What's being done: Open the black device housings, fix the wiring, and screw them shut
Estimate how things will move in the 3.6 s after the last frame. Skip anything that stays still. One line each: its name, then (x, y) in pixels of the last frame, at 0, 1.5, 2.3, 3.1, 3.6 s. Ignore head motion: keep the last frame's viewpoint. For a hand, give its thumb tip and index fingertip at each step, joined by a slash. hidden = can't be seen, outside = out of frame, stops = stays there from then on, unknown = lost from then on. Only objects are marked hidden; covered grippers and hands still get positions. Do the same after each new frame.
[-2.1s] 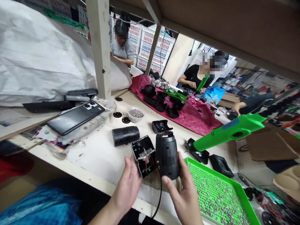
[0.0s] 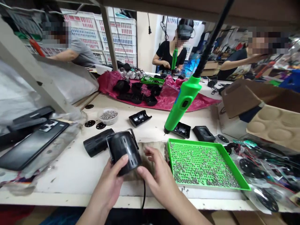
black device housing with metal bracket and cable: (121, 154) (138, 189) (132, 160) (125, 164) (118, 164)
black curved vented housing cover: (126, 152) (143, 186) (136, 157) (129, 159) (122, 160)
left hand: (129, 154)/(126, 147) (147, 194)/(150, 166) (123, 159)/(125, 147) (116, 155)/(130, 149) (120, 158)/(126, 156)
right hand: (140, 168)/(145, 148) (131, 181)/(136, 160) (134, 174)/(143, 142) (131, 176)/(137, 147) (140, 178)/(140, 161)

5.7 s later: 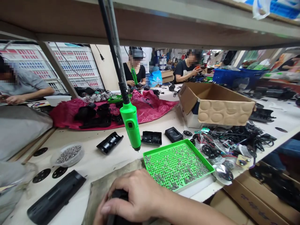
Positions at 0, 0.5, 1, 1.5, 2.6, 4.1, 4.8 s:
black device housing with metal bracket and cable: (117, 209) (122, 216) (108, 213) (94, 210) (92, 208) (102, 219) (105, 217)
black curved vented housing cover: (121, 207) (127, 215) (113, 208) (92, 205) (98, 202) (105, 216) (107, 215)
green electric screwdriver: (131, 125) (131, 125) (131, 125) (131, 125) (131, 125) (124, 129) (135, 166)
right hand: (96, 213)/(108, 202) (95, 202)/(110, 196) (110, 176)/(109, 165) (124, 185)/(118, 177) outside/(114, 177) (128, 124)/(120, 130) (122, 188)/(120, 158)

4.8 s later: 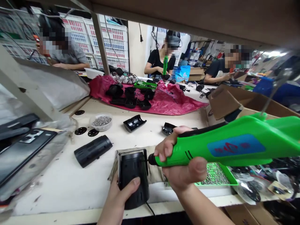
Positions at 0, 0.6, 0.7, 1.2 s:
green electric screwdriver: (220, 146) (204, 157) (203, 154) hidden
right hand: (199, 161)/(176, 135) (190, 169)/(170, 145) (192, 164)/(172, 142) (163, 196)/(149, 150)

